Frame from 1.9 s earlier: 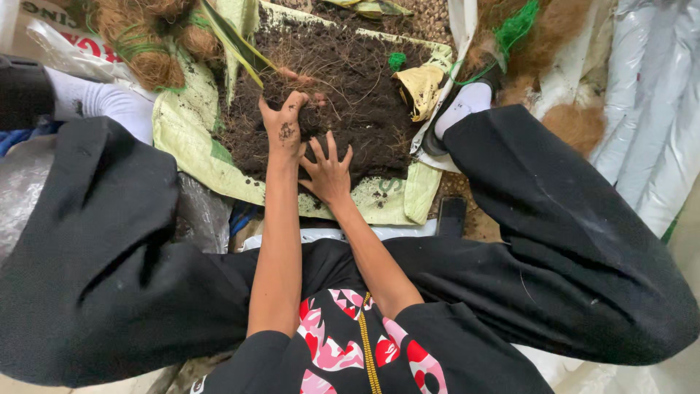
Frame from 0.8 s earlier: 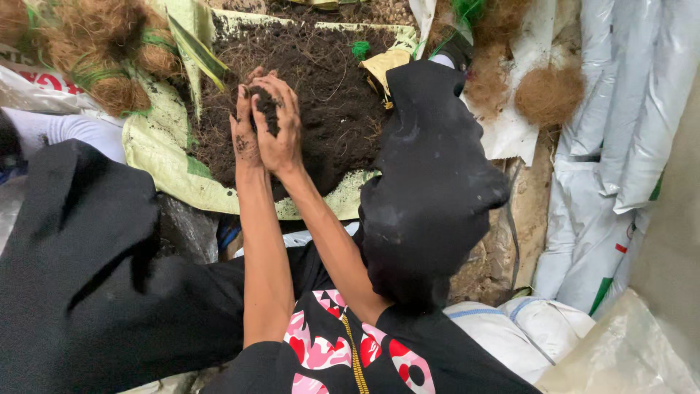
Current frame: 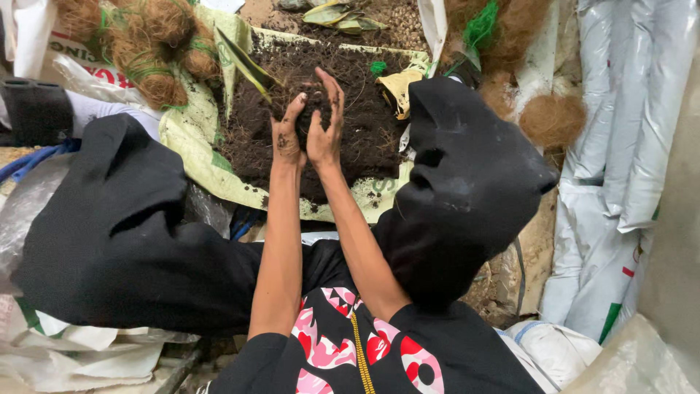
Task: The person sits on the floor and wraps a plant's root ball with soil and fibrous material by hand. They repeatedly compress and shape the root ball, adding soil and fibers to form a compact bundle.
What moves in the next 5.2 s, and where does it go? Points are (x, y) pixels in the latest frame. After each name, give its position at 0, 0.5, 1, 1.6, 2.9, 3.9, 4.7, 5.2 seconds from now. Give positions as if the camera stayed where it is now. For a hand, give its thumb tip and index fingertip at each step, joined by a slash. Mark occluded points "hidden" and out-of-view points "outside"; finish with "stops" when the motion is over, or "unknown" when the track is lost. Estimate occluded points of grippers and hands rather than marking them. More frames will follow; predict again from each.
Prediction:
snake plant with soil root ball: (282, 98) (277, 102) (274, 102) (271, 100) (273, 103) (286, 153) (278, 169) (267, 144)
left hand: (300, 104)/(300, 93) (293, 95)/(291, 94) (289, 96)/(293, 91) (293, 104)/(278, 98) (291, 97)/(298, 89) (286, 151)/(310, 137) (297, 157)/(294, 150) (289, 145)/(263, 140)
right hand: (318, 107)/(320, 75) (308, 92)/(297, 84) (321, 81)/(312, 74) (280, 165)/(278, 155) (301, 159)/(311, 163) (311, 169)/(307, 151) (311, 180)/(301, 156) (314, 159)/(331, 133)

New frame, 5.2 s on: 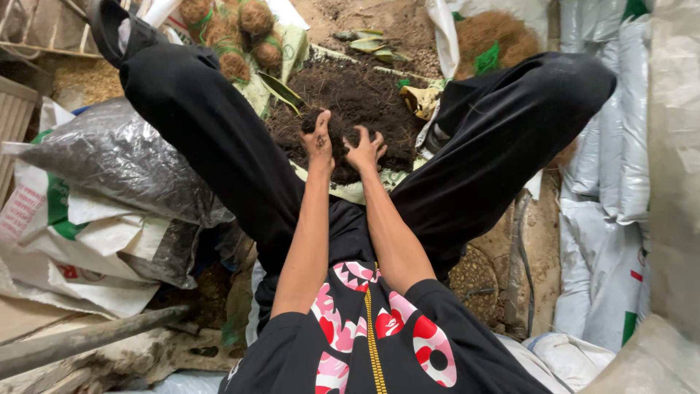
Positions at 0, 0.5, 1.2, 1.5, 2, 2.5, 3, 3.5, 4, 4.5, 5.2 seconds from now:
snake plant with soil root ball: (310, 117) (309, 115) (322, 110) (313, 111) (308, 119) (320, 109) (313, 109) (316, 113) (322, 108) (315, 107) (355, 121)
left hand: (327, 115)/(305, 119) (308, 111)/(311, 108) (311, 108)/(318, 113) (305, 103)/(307, 107) (327, 112)/(323, 109) (309, 112)/(310, 110) (297, 110)/(303, 118) (328, 107)/(330, 98) (326, 100)/(326, 110) (327, 103)/(330, 93) (362, 116)/(355, 112)
right hand: (341, 141)/(358, 127) (346, 139)/(356, 134) (339, 120)/(339, 103) (356, 95)/(359, 85) (334, 156)/(337, 133) (360, 83)/(362, 74) (351, 110)/(351, 104) (337, 150)/(341, 140) (351, 93)/(344, 89) (328, 116)/(331, 90) (375, 103)/(350, 106)

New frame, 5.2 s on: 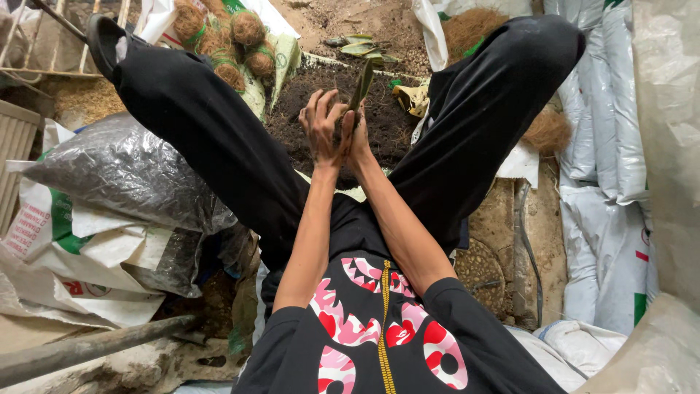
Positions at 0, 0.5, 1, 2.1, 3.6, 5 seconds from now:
snake plant with soil root ball: (346, 118) (339, 121) (336, 121) (306, 114) (302, 113) (337, 123)
left hand: (352, 111)/(345, 109) (355, 113)/(343, 111) (351, 107)/(343, 115) (315, 110)/(319, 98) (297, 108)/(314, 100) (329, 113)/(330, 113)
right hand: (363, 101)/(340, 105) (366, 100)/(341, 117) (362, 101)/(335, 109) (322, 138)/(334, 116) (307, 129)/(303, 104) (353, 104)/(329, 114)

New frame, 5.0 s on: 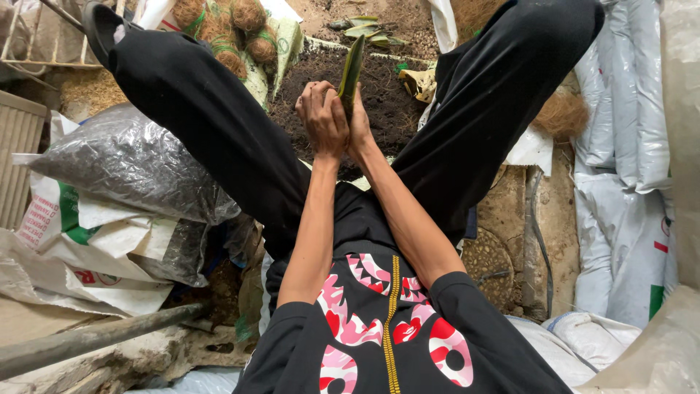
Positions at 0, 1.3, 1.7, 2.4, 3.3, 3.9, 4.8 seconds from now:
snake plant with soil root ball: (345, 107) (321, 95) (307, 104) (312, 96) (318, 97) (316, 91) (346, 103)
left hand: (336, 96)/(337, 97) (341, 93)/(321, 88) (321, 94)/(297, 100) (289, 85)/(317, 90) (297, 90)/(330, 86) (312, 88)/(329, 81) (332, 96)/(333, 81)
right hand: (361, 88)/(336, 98) (357, 94)/(334, 82) (353, 99)/(373, 91) (331, 131)/(333, 119) (329, 89)/(324, 78) (329, 94)/(330, 65) (361, 82)/(329, 99)

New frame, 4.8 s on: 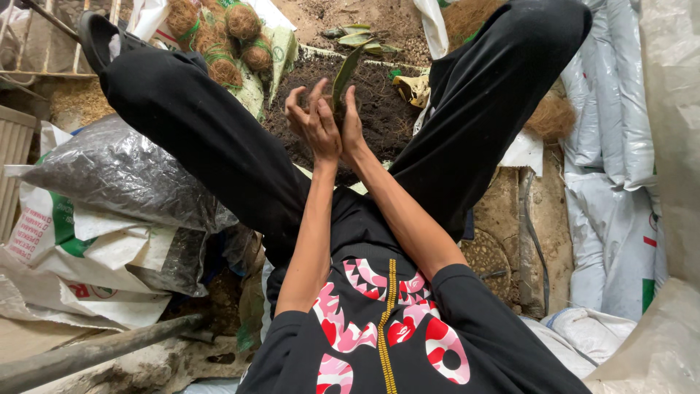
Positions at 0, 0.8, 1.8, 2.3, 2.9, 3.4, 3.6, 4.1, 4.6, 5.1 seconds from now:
snake plant with soil root ball: (337, 109) (315, 103) (293, 120) (306, 117) (302, 116) (326, 104) (322, 103) (319, 105) (323, 110) (319, 112)
left hand: (323, 103)/(323, 88) (312, 97)/(321, 91) (294, 101)/(294, 102) (304, 101)/(303, 95) (294, 96)/(305, 101) (342, 111)/(337, 105) (338, 110)/(329, 102) (315, 99)/(316, 95) (328, 103)/(318, 92) (337, 101)/(326, 100)
right hand: (351, 87)/(320, 106) (341, 85)/(315, 111) (321, 159)/(347, 133) (330, 166)/(325, 149) (352, 95)/(333, 94) (356, 101)/(334, 100) (359, 98)/(326, 92) (337, 93)/(318, 107) (335, 90)/(320, 112) (355, 94)/(325, 101)

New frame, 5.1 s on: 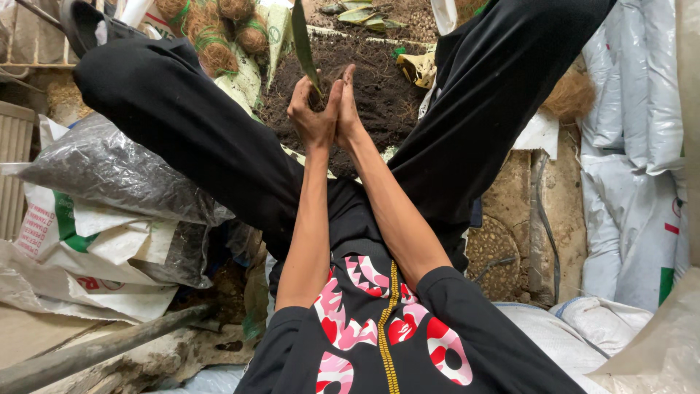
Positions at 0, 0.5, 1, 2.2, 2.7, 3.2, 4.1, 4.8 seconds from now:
snake plant with soil root ball: (318, 96) (320, 100) (336, 108) (304, 101) (304, 98) (307, 88) (307, 87) (305, 92)
left hand: (336, 84)/(324, 83) (331, 83)/(324, 86) (343, 88)/(336, 101) (293, 89)/(299, 85) (308, 88)/(307, 85) (285, 85)/(317, 72) (297, 88)/(316, 80) (317, 88)/(322, 85)
right hand: (356, 75)/(324, 84) (345, 71)/(312, 77) (354, 78)/(311, 74) (313, 143)/(317, 126) (339, 90)/(343, 90) (319, 60)/(313, 60) (306, 79)/(314, 66) (327, 70)/(327, 61)

